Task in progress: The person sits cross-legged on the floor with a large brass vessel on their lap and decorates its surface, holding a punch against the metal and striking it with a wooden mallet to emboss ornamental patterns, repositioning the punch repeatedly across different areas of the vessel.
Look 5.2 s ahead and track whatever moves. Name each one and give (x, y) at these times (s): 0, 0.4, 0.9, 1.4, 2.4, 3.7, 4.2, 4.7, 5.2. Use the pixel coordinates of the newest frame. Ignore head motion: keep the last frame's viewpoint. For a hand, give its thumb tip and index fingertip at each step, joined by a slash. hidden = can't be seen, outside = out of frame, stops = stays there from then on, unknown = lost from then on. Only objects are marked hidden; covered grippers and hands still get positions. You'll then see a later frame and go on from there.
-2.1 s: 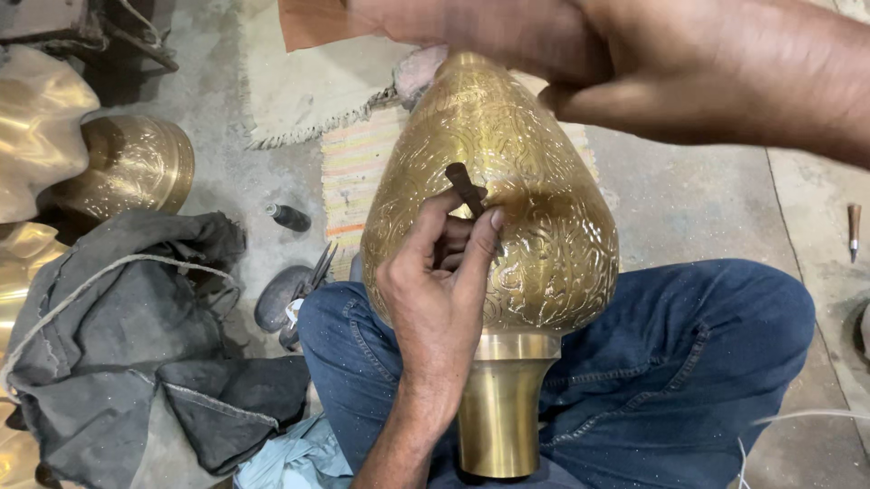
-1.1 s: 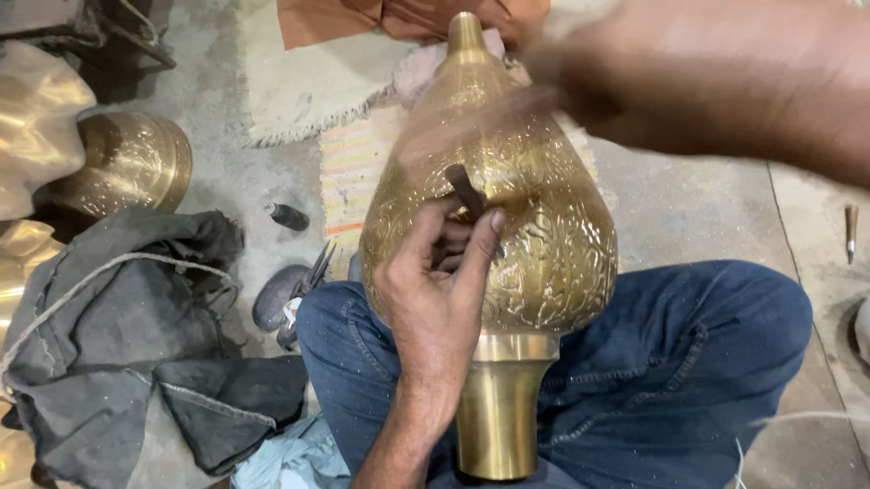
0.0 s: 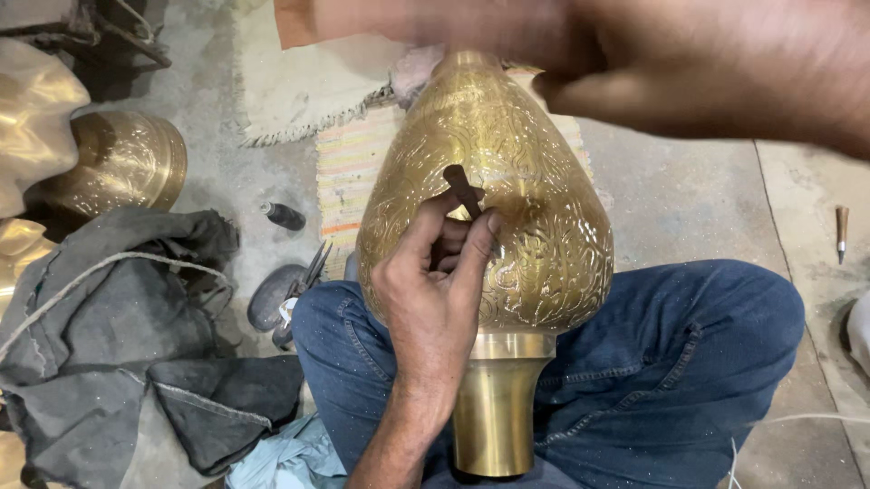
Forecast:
large engraved brass vessel: (488, 249) (488, 249) (488, 249) (488, 249) (490, 230) (484, 235) (486, 245) stops
dark metal punch: (465, 193) (465, 195) (464, 195) (469, 200) (333, 224) (310, 243) (506, 182) (525, 184) (530, 187)
wooden stick mallet: (469, 20) (496, 124) (490, 92) (507, 127) (633, 208) (607, 170) (621, 186) (636, 156) (665, 135)
left hand: (486, 226)/(473, 206) (485, 222)/(480, 213) (484, 226)/(472, 202) (492, 225)/(480, 207) (351, 231)/(349, 217) (330, 246)/(324, 231) (506, 217)/(503, 181) (520, 226)/(524, 187) (519, 232)/(524, 190)
right hand: (560, 120)/(551, 58) (570, 116)/(541, 70) (579, 107)/(577, 71) (564, 131)/(541, 77) (607, 199)/(593, 204) (591, 199)/(594, 189) (640, 228)/(636, 159) (638, 206)/(654, 147) (659, 169)/(688, 124)

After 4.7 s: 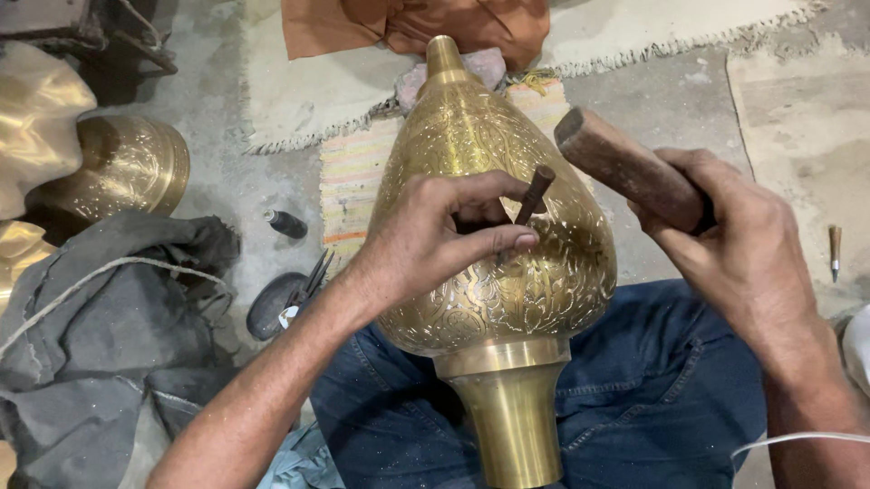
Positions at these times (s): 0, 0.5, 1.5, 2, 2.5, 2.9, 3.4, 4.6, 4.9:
wooden stick mallet: (639, 174) (669, 156) (638, 185) (654, 175) (643, 185) (697, 136) (697, 141) (637, 190) (718, 166)
right hand: (641, 223)/(657, 166) (663, 188)/(691, 146) (669, 208)/(687, 190) (657, 214)/(681, 193) (657, 211)/(658, 183) (650, 211)/(666, 188) (655, 217)/(676, 192) (643, 208)/(661, 194) (652, 213)/(670, 205)

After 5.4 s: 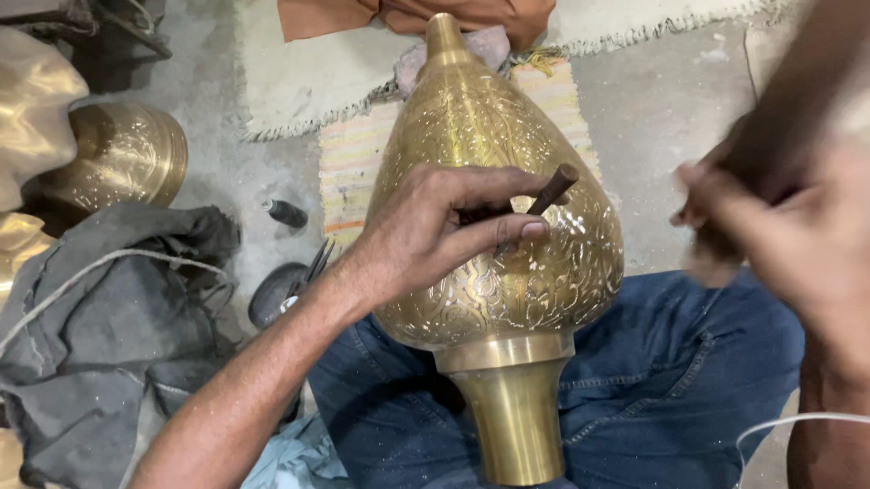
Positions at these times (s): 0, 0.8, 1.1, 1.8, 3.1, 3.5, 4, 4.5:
dark metal punch: (549, 194) (547, 203) (548, 201) (521, 190) (540, 184) stops
wooden stick mallet: (768, 129) (654, 188) (755, 148) (601, 199) (687, 99) (630, 151) (638, 143) (660, 121)
left hand: (528, 234)/(541, 192) (527, 238)/(548, 198) (523, 242)/(547, 202) (527, 234)/(521, 186) (541, 232)/(533, 184) stops
right hand: (680, 195)/(692, 176) (681, 205)/(696, 182) (676, 199)/(700, 189) (642, 234)/(650, 206) (663, 159)/(684, 132) (662, 181)/(671, 146) (667, 176)/(682, 148) (639, 185)/(649, 137)

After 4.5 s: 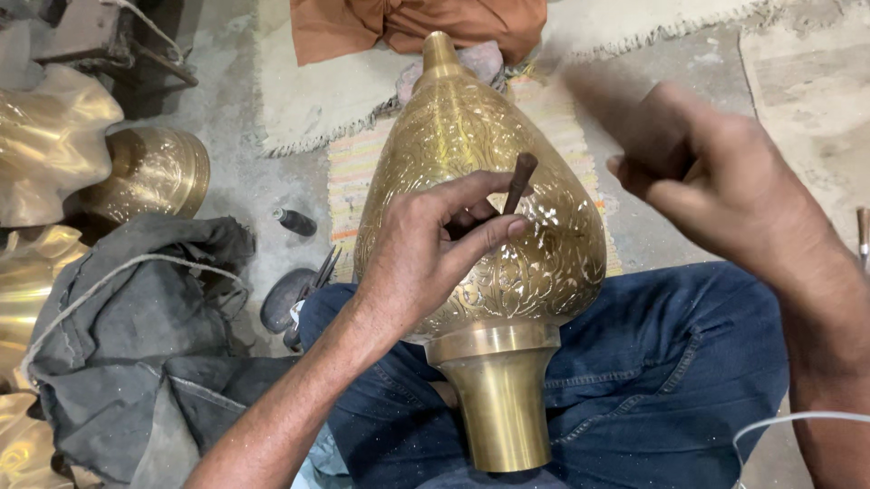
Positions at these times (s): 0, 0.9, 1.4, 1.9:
wooden stick mallet: (633, 120) (642, 101) (710, 89) (629, 126)
right hand: (618, 181)/(625, 136) (631, 178)/(646, 138) (629, 143)/(648, 127) (629, 168)/(648, 130)

